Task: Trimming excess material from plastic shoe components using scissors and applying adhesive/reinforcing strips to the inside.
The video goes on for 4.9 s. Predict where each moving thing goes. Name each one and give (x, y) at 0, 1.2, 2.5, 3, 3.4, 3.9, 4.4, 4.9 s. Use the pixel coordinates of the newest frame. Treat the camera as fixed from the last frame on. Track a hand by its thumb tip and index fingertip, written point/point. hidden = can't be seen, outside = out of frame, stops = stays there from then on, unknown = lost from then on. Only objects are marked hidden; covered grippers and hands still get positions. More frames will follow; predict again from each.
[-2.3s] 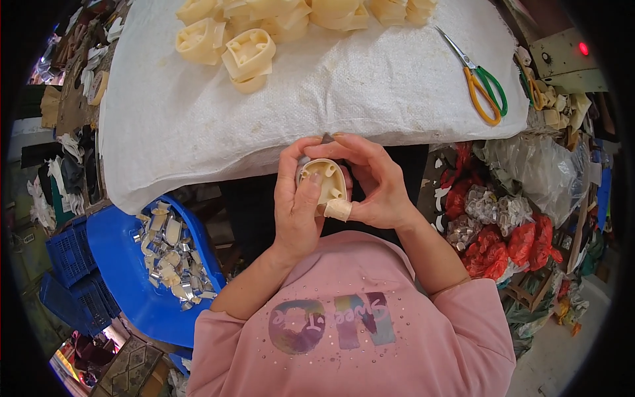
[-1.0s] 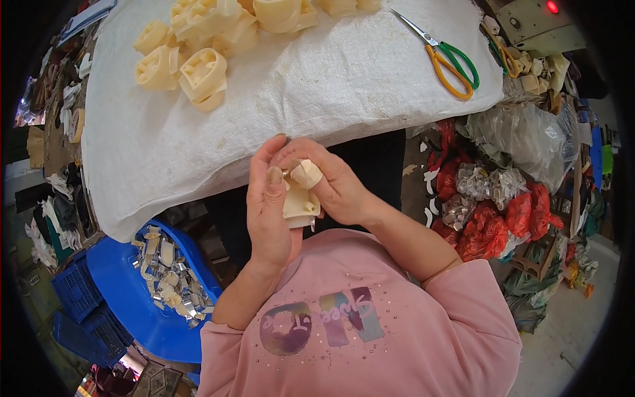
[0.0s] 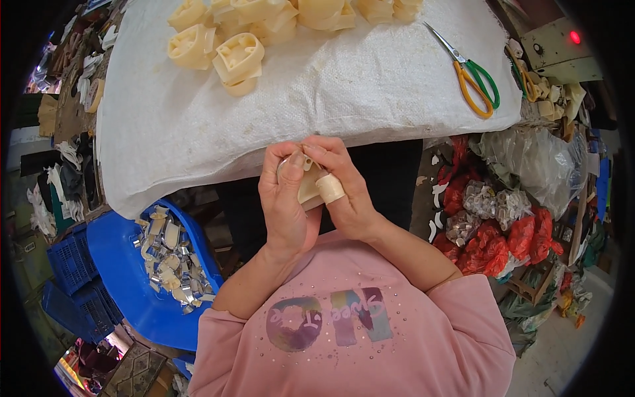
cream plastic shoe heel with silver wrap: (307, 182) (294, 176) (297, 176) (296, 176) (292, 168) (316, 174) (321, 184) (321, 182)
left hand: (287, 159)/(296, 148) (237, 158)/(284, 127) (288, 183)/(287, 137) (278, 171)/(293, 137) (292, 167)/(268, 124) (304, 192)/(297, 143) (317, 199)/(312, 155) (326, 193)/(308, 161)
right hand: (316, 184)/(304, 149) (348, 144)/(328, 118) (318, 172)/(297, 140) (312, 177)/(298, 140) (314, 178)/(312, 135) (343, 144)/(325, 144) (328, 163)/(328, 163) (334, 147)/(318, 147)

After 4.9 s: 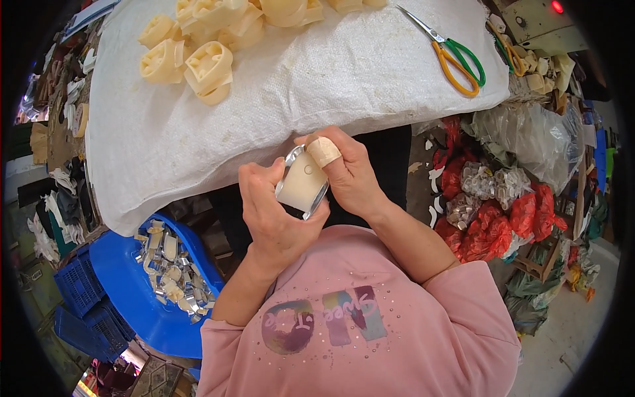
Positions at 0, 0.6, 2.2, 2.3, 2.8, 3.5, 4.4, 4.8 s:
cream plastic shoe heel with silver wrap: (303, 182) (293, 173) (302, 162) (292, 162) (263, 175) (279, 167) (281, 147) (280, 149)
scissors with green and orange handles: (443, 46) (443, 46) (443, 46) (443, 46) (443, 46) (439, 41) (374, 176) (353, 194)
left hand: (310, 192)/(285, 162) (306, 179)/(274, 156) (308, 178)/(282, 126) (300, 178)/(275, 129) (257, 206)/(253, 135) (289, 194)/(271, 141) (288, 170)/(272, 122) (289, 172)/(270, 125)
right hand: (311, 145)/(297, 146) (308, 155)/(293, 133) (313, 154)/(307, 128) (302, 166)/(296, 134) (311, 173)/(302, 159) (446, 66)/(448, 49) (364, 211)/(358, 155) (355, 228)/(343, 195)

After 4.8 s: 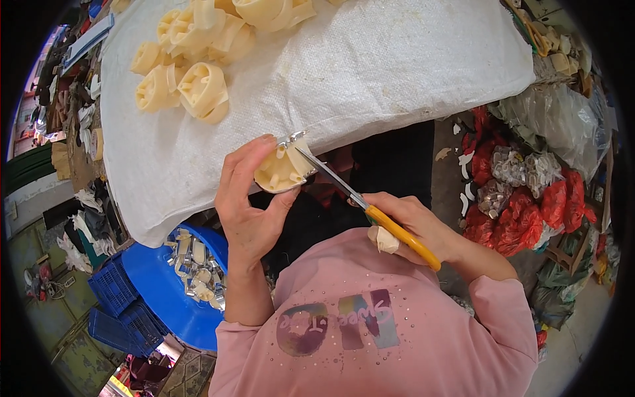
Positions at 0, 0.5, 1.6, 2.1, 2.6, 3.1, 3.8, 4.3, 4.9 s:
cream plastic shoe heel with silver wrap: (284, 165) (286, 169) (271, 172) (282, 178) (287, 179) (275, 166) (286, 112) (278, 116) (278, 114)
scissors with green and orange handles: (365, 205) (363, 202) (401, 198) (393, 194) (396, 193) (409, 135) (413, 48) (392, 54) (399, 17)
left hand: (297, 186)/(270, 142) (296, 188)/(274, 145) (283, 197)/(258, 145) (284, 203)/(279, 154) (301, 206)/(281, 151) (286, 191)/(268, 139) (289, 138)/(277, 91) (286, 139)/(272, 93) (282, 137)/(269, 91)
right hand: (369, 239)/(357, 204) (363, 237)/(349, 204) (407, 217)/(394, 169) (422, 204)/(388, 170) (414, 196)/(398, 167) (425, 169)/(407, 131) (413, 86)/(386, 25) (357, 82)/(345, 38) (350, 47)/(341, 9)

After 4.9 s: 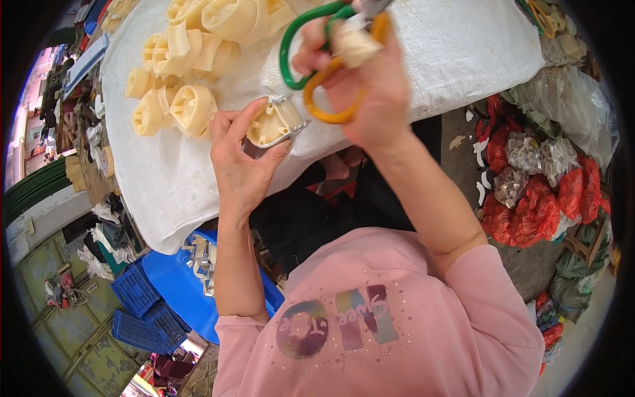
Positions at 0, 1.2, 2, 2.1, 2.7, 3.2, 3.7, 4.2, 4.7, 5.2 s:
cream plastic shoe heel with silver wrap: (273, 123) (272, 122) (269, 124) (269, 124) (270, 124) (243, 130) (277, 128) (276, 128) (281, 129) (220, 186)
scissors with green and orange handles: (365, 15) (300, 34) (299, 83) (309, 61) (305, 61) (341, 49) (353, 60) (346, 68) (340, 50) (434, 35)
left hand: (280, 145)/(261, 102) (288, 143)/(266, 103) (287, 138)/(265, 97) (287, 138)/(265, 97) (289, 139)/(265, 99) (272, 143)/(239, 105) (291, 146)/(274, 105) (296, 147)/(278, 106) (303, 139)/(281, 102) (258, 170)/(213, 162)
right hand: (324, 54)/(312, 12) (287, 53)/(272, 17) (305, 101)/(281, 57) (314, 87)/(293, 44) (301, 78)/(286, 35) (332, 69)/(319, 30) (341, 82)/(330, 36) (342, 91)/(321, 46) (340, 55)/(328, 18) (433, 26)/(418, 6)

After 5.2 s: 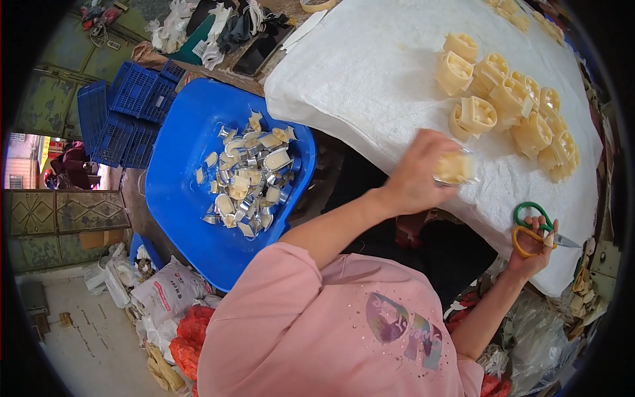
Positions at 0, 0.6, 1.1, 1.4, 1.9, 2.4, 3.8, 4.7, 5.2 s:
cream plastic shoe heel with silver wrap: (453, 168) (282, 158) (277, 160) (277, 160) hidden hidden hidden hidden hidden
scissors with green and orange handles: (546, 236) (561, 253) (577, 233) (568, 232) (564, 238) stops
left hand: (452, 184)/(456, 150) (293, 172)/(273, 152) (322, 172)/(308, 148) (322, 174)/(308, 149) (336, 113)/(326, 86) (353, 91)/(351, 73) (345, 94)/(343, 81) (360, 106)/(345, 94) (330, 105)/(317, 95)
right hand: (550, 233)/(553, 218) (560, 248)/(565, 234) (568, 235)/(579, 228) (564, 242)/(574, 233) (545, 228)/(554, 217) (545, 224)/(551, 219) (531, 229)/(541, 221) (579, 212)/(589, 202) (605, 181)/(610, 177)

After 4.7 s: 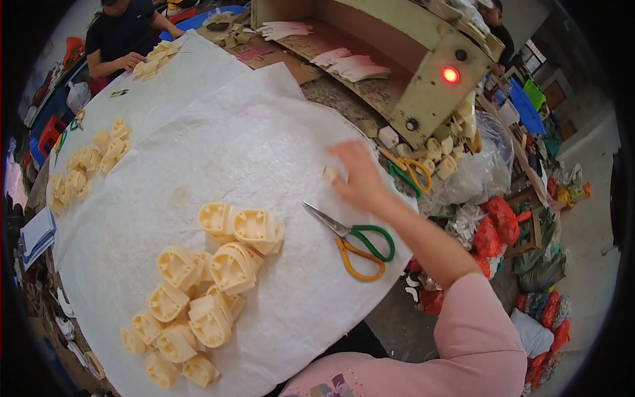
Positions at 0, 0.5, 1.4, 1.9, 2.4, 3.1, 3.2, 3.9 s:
stack of white-backed silver strips: (332, 58) (321, 56) (327, 35) (334, 43) (377, 106) outside outside outside
left hand: outside outside outside outside outside outside/(217, 387) outside/(216, 389) (211, 395)/(190, 388)
right hand: (334, 176)/(327, 152) (320, 69)/(319, 55) (335, 34)/(334, 27) (370, 39)/(364, 28) (404, 104)/(402, 93) outside outside (262, 375)/(238, 374)

